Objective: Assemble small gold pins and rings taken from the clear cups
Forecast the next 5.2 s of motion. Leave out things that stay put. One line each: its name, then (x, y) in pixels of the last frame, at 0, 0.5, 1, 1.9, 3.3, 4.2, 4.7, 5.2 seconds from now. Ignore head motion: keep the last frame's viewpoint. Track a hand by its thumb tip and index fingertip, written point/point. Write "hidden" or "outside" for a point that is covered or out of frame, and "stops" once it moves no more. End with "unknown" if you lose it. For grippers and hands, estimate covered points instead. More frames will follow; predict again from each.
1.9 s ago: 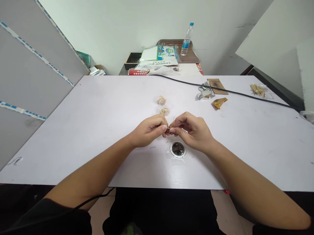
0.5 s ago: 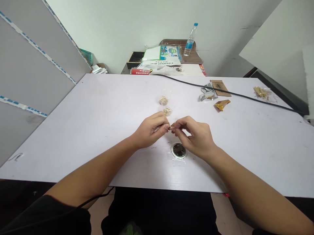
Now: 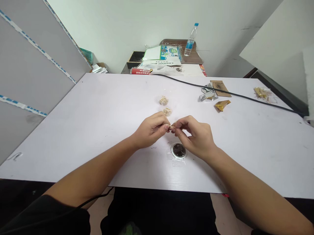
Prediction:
left hand: (170, 126)/(169, 132) (168, 130)/(167, 135) (168, 133)/(167, 138) (169, 131)/(167, 136) (168, 128)/(164, 134) stops
right hand: (175, 127)/(178, 129) (177, 129)/(177, 133) (177, 131)/(176, 135) (173, 131)/(176, 131) (170, 129)/(174, 131) (173, 129)/(171, 126) (173, 127)/(172, 131) (174, 126)/(170, 129)

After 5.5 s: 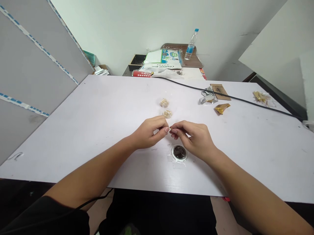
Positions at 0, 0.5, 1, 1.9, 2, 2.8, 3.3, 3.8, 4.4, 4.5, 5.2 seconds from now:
right hand: (175, 129)/(172, 132) (177, 130)/(172, 133) (176, 131)/(174, 136) (174, 130)/(172, 130) (175, 131)/(171, 129) (174, 131)/(170, 130) (173, 130)/(169, 128) (184, 122)/(179, 123) (180, 130)/(173, 127) (180, 127)/(174, 127) (176, 127)/(176, 129)

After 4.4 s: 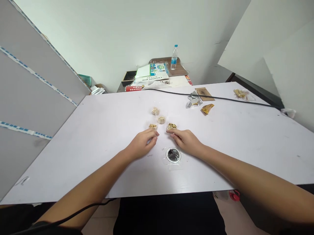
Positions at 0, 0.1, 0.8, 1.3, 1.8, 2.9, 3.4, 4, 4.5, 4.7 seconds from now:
left hand: (156, 137)/(158, 140) (156, 137)/(158, 140) (160, 135)/(159, 142) (163, 137)/(161, 144) (164, 137)/(164, 145) (164, 138)/(166, 143) (164, 139)/(166, 143) (165, 137)/(167, 143) stops
right hand: (171, 134)/(166, 132) (171, 131)/(166, 132) (163, 132)/(166, 134) stops

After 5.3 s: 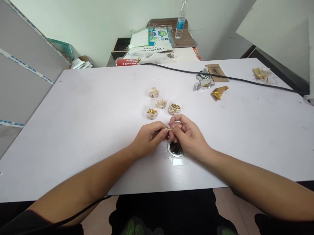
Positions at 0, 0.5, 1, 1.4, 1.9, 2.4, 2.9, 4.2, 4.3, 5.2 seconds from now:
left hand: (169, 131)/(169, 138) (168, 132)/(170, 139) (168, 132)/(170, 139) (167, 131)/(167, 138) (166, 129)/(163, 137) (165, 127)/(164, 137) (165, 130)/(162, 139) (165, 130)/(163, 137) (165, 131)/(163, 137) (164, 134)/(162, 140)
right hand: (168, 123)/(170, 125) (169, 125)/(167, 126) (167, 126)/(161, 121) (166, 123)/(162, 123) (170, 120)/(166, 127) (171, 129)/(174, 138) (172, 131)/(180, 139) (170, 129)/(175, 138) (170, 128)/(175, 138) (171, 131)/(179, 139)

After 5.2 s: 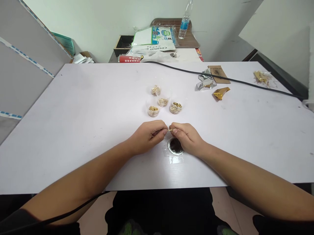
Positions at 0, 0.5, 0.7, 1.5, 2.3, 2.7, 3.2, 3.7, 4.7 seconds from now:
small gold pin with ring: (170, 130) (169, 131) (169, 130) (168, 130) (169, 130) (170, 127) (151, 73) hidden hidden
left hand: (165, 131)/(163, 137) (165, 131)/(161, 139) (165, 131)/(163, 138) (163, 131)/(162, 138) (164, 131)/(160, 138) (163, 130)/(159, 138) (149, 75)/(144, 80) (152, 72)/(150, 74) (175, 102)/(177, 104)
right hand: (172, 129)/(180, 137) (171, 129)/(177, 138) (171, 130)/(177, 138) (171, 129)/(179, 137) (170, 129)/(176, 137) (174, 125)/(172, 136) (178, 123)/(173, 133) (177, 122)/(172, 132) (227, 91)/(194, 106)

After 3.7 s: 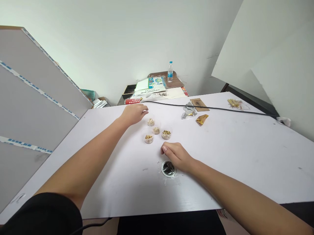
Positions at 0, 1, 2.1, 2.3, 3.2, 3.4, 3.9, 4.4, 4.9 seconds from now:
small gold ring: hidden hidden hidden hidden hidden hidden hidden (154, 132) (154, 144)
left hand: (146, 112)/(146, 113) (165, 130)/(168, 131) (155, 123)/(154, 123) (156, 126)/(155, 124) (144, 138)/(148, 138) (145, 136)/(148, 138) (149, 135)/(147, 136) (155, 132)/(151, 138) (154, 144)/(150, 149)
right hand: (163, 147)/(163, 155) (192, 122)/(178, 133) (172, 129)/(169, 129) (172, 132)/(169, 131) (168, 132)/(169, 130) (167, 127)/(169, 128) (161, 132)/(167, 142) (160, 137)/(162, 146) (160, 138)/(162, 145)

